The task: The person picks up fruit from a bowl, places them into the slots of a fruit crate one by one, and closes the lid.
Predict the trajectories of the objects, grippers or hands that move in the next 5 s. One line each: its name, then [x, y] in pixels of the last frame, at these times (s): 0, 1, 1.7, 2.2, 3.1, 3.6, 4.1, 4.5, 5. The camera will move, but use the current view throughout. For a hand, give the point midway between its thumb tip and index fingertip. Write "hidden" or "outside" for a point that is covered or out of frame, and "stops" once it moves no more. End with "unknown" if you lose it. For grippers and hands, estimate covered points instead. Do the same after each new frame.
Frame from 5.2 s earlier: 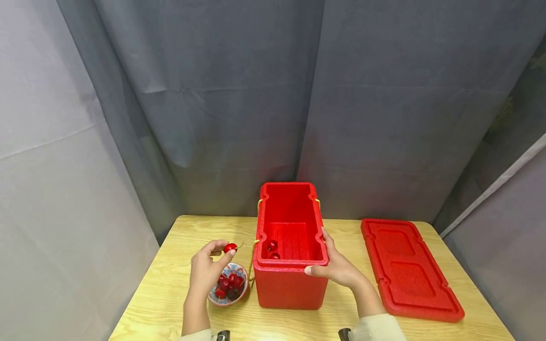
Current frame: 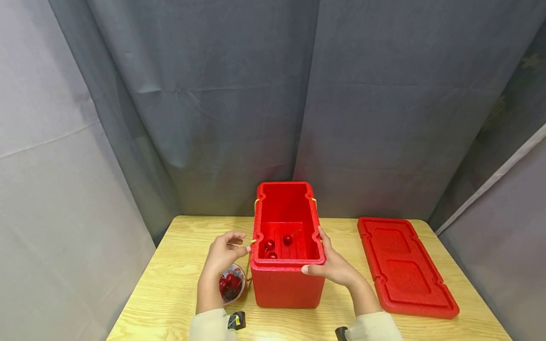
dark red cherry with stem: hidden hidden hidden hidden [229, 285] [232, 276] [233, 267] [237, 259] [241, 244]
left hand: [256, 240] [243, 268] [241, 281] [243, 285] [245, 285] [243, 275] [243, 263] [247, 256] [251, 242]

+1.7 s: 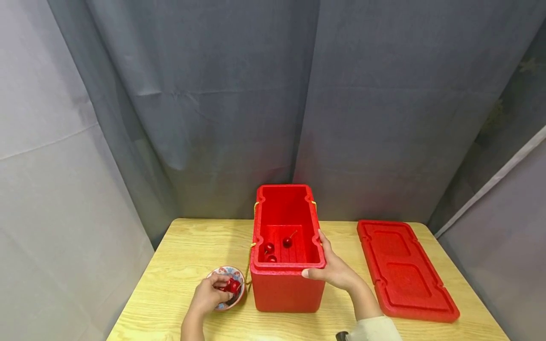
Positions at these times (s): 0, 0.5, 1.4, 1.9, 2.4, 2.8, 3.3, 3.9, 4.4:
dark red cherry with stem: hidden hidden [229, 289] [232, 280] [232, 270] [237, 263] [241, 247] [248, 230] [256, 222]
left hand: [241, 285] [242, 288] [244, 289] [243, 278] [242, 266] [247, 259] [251, 245] [257, 229] [265, 221]

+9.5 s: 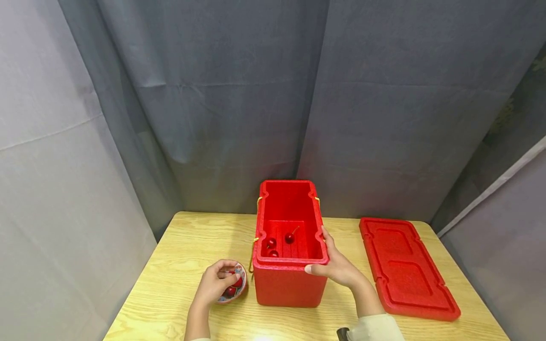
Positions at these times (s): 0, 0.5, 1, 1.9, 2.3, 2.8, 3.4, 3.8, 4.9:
red cherry with stem: hidden [238, 280] [238, 280] [237, 280] [234, 267] [236, 260] [241, 249] [243, 238] [257, 216]
left hand: [247, 267] [244, 273] [243, 275] [247, 277] [244, 265] [245, 257] [250, 246] [253, 236] [265, 214]

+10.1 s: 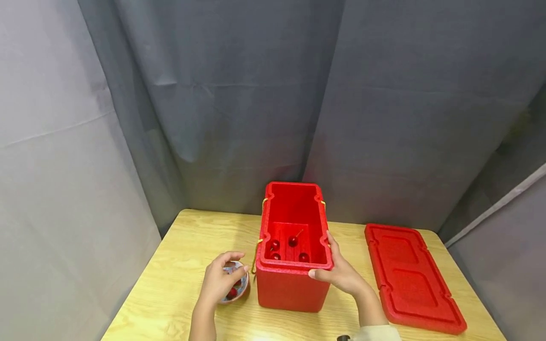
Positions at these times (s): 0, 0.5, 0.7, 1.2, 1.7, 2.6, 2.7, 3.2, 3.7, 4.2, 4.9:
red cherry with stem: hidden [225, 278] [225, 278] [225, 278] [225, 278] [225, 278] [226, 276] [226, 261] [226, 247] [231, 234] [246, 228]
left hand: [255, 259] [244, 269] [243, 273] [239, 277] [237, 276] [237, 273] [237, 272] [237, 258] [237, 245] [242, 232] [255, 226]

